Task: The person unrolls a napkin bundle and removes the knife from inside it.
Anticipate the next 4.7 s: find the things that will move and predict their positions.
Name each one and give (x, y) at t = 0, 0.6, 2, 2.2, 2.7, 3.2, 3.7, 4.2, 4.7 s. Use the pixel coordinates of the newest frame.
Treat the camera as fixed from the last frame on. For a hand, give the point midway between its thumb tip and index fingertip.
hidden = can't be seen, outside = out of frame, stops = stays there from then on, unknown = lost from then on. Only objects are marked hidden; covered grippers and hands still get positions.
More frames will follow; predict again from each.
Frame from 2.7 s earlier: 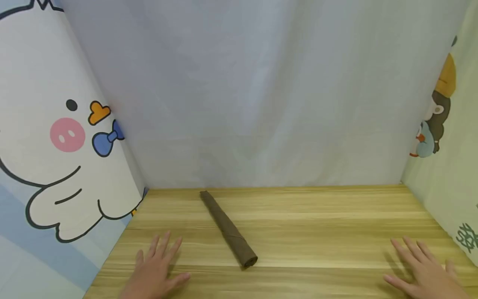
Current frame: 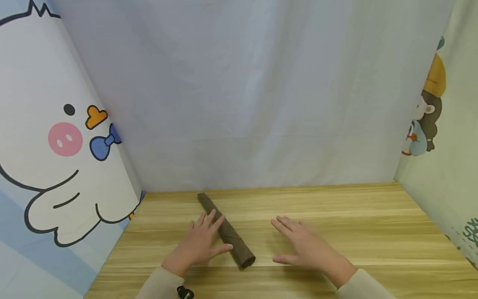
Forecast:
brown cloth napkin bundle: (227, 232) (227, 232) (227, 232) (227, 232) (228, 233) (230, 235) (233, 238) (237, 242) (241, 247)
right hand: (268, 233) (252, 235) (235, 245) (235, 245) (236, 246) (237, 248) (241, 254) (245, 260) (249, 266)

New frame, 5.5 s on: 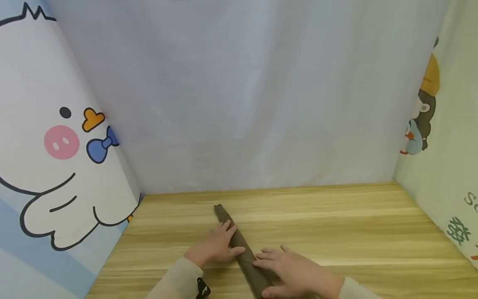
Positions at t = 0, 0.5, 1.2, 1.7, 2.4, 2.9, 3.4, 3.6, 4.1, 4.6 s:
brown cloth napkin bundle: (243, 251) (240, 249) (242, 249) (249, 248) (260, 247) (263, 248) (264, 248) (264, 248) (271, 245) (272, 244)
left hand: (239, 230) (236, 228) (238, 228) (247, 228) (261, 230) (259, 235) stops
right hand: (253, 269) (247, 266) (247, 268) (251, 270) (261, 273) (265, 270) (265, 272) (264, 271) (267, 266) (268, 263)

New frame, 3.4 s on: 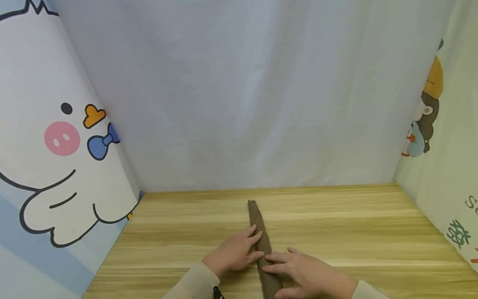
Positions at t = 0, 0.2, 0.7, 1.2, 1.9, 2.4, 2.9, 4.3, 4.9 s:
brown cloth napkin bundle: (264, 248) (264, 248) (272, 245) stops
right hand: (265, 272) (264, 271) (267, 266) (268, 263) (274, 258) (274, 260) stops

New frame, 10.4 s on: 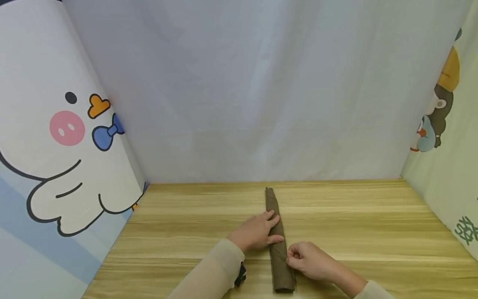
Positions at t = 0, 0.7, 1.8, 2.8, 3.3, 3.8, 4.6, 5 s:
right hand: (283, 257) (282, 259) (284, 259) (290, 271) (287, 269) (273, 267) (267, 263) (269, 249)

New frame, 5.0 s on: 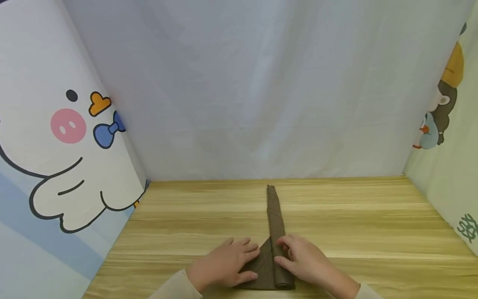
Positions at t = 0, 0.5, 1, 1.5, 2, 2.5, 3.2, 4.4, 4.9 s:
brown cloth napkin bundle: (274, 243) (273, 243) (265, 243) (257, 244) (257, 244) (260, 243) (264, 244) stops
left hand: (255, 256) (251, 269) (243, 269) (235, 269) (232, 270) (232, 269) (231, 269) (248, 266) (246, 266)
right hand: (270, 246) (265, 247) (258, 247) (247, 250) (249, 249) (257, 248) (267, 246) (262, 244) (263, 247)

